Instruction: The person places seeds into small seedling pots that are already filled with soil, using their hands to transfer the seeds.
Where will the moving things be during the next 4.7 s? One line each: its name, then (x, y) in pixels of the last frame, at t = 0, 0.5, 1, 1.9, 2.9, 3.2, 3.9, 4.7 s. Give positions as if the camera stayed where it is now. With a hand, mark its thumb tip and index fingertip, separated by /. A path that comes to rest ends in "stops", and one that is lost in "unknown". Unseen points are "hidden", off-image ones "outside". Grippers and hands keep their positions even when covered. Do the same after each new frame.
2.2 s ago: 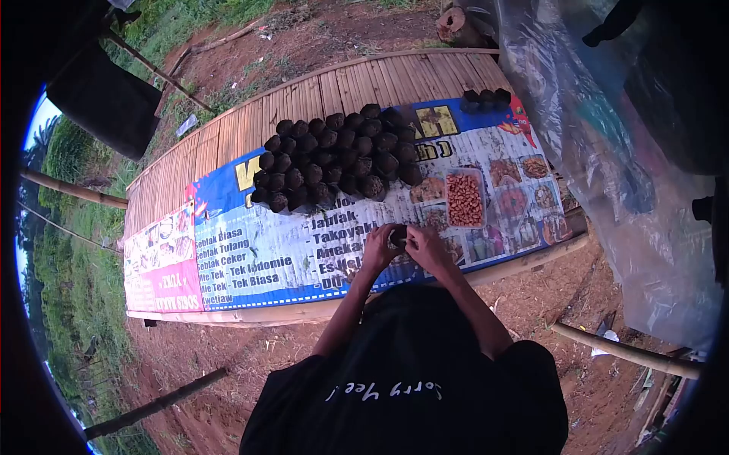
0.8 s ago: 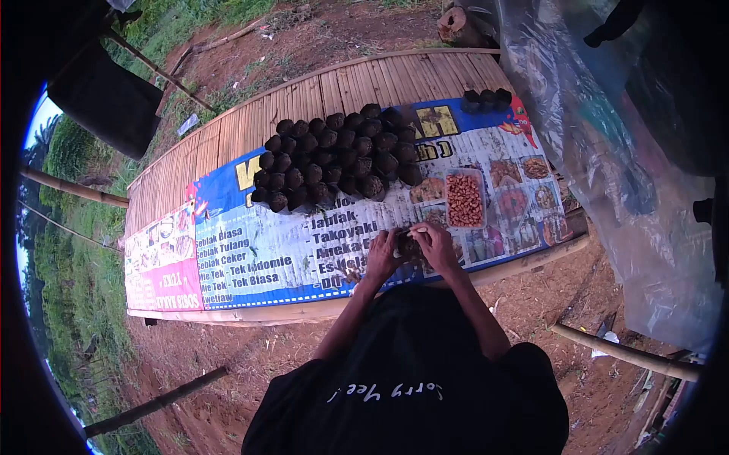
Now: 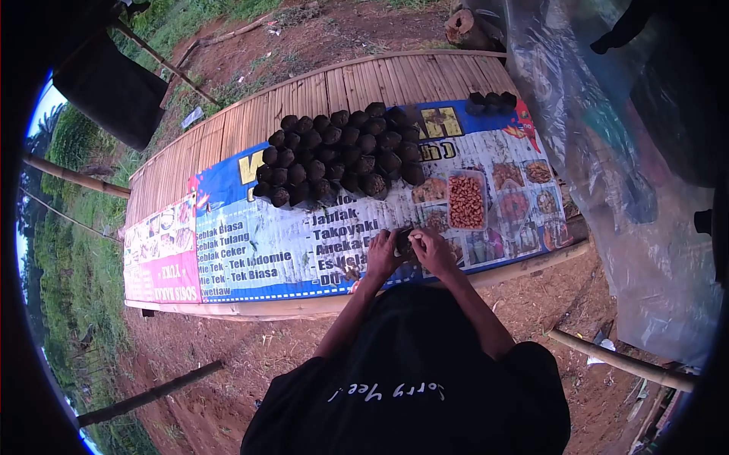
right hand: (414, 238)/(415, 235) (409, 239)/(411, 238) (411, 238)/(413, 236) (407, 244)/(408, 239) (411, 237)/(411, 233) (411, 235)/(413, 231) (409, 237)/(411, 233) (448, 243)/(446, 236)

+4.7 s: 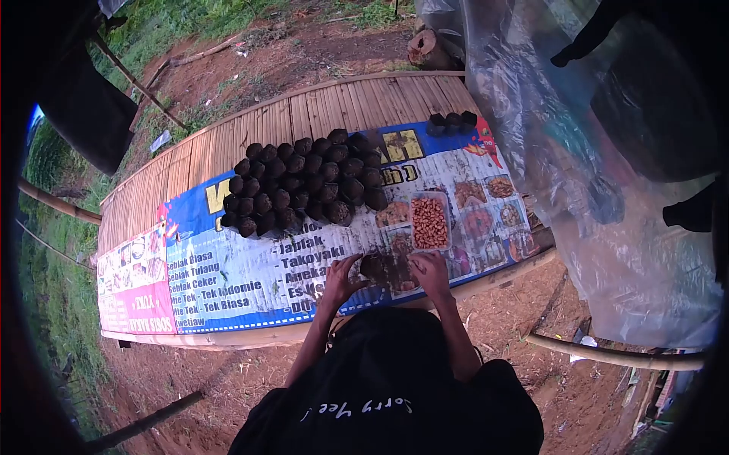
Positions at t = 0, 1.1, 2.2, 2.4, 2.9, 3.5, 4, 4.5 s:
left hand: (365, 285)/(360, 255) (366, 288)/(356, 261) (356, 304)/(340, 282) (354, 305)/(338, 281) (358, 287)/(350, 262) (365, 280)/(363, 255) unknown
right hand: (413, 265)/(411, 258) (415, 210)/(417, 201) (416, 204)/(417, 197) (410, 218)/(410, 213) (371, 266)/(373, 264) (372, 267)/(371, 265) (378, 263)/(390, 254) (371, 265)/(384, 253)

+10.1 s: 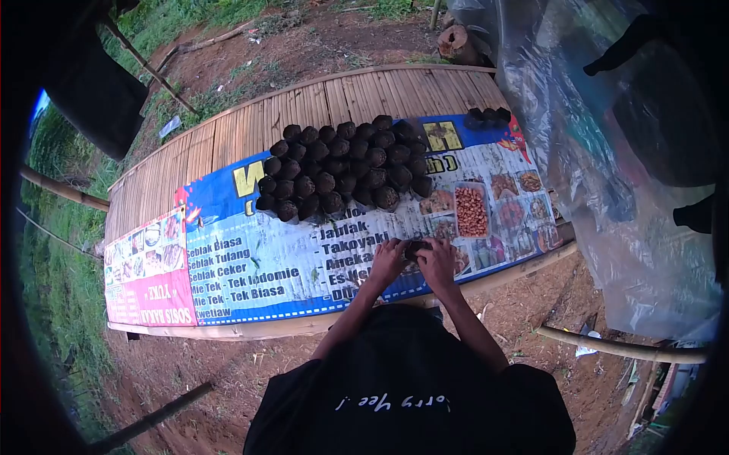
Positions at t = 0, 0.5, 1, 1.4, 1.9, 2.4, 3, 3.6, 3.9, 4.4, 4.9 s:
small black soil-filled seedling pot: (413, 249) (413, 250) (416, 251) (418, 254) (417, 252) (415, 250) (404, 258) stops
left hand: (408, 262)/(408, 240) (407, 263)/(407, 239) (403, 264)/(404, 237) (402, 264)/(400, 238) (407, 249)/(399, 243) (403, 248)/(398, 249) (393, 253)/(389, 256) (389, 258)/(386, 258) (388, 259)/(384, 260) (393, 254)/(389, 251) (390, 258)/(387, 260)
right hand: (420, 258)/(417, 254) (418, 259)/(417, 255) (425, 253)/(420, 248) (432, 245)/(429, 247) (425, 247)/(436, 248) (427, 248)/(430, 250) (417, 255)/(418, 256) (414, 255)/(418, 258) (412, 259)/(416, 260) (405, 264)/(408, 274) (411, 259)/(413, 264)

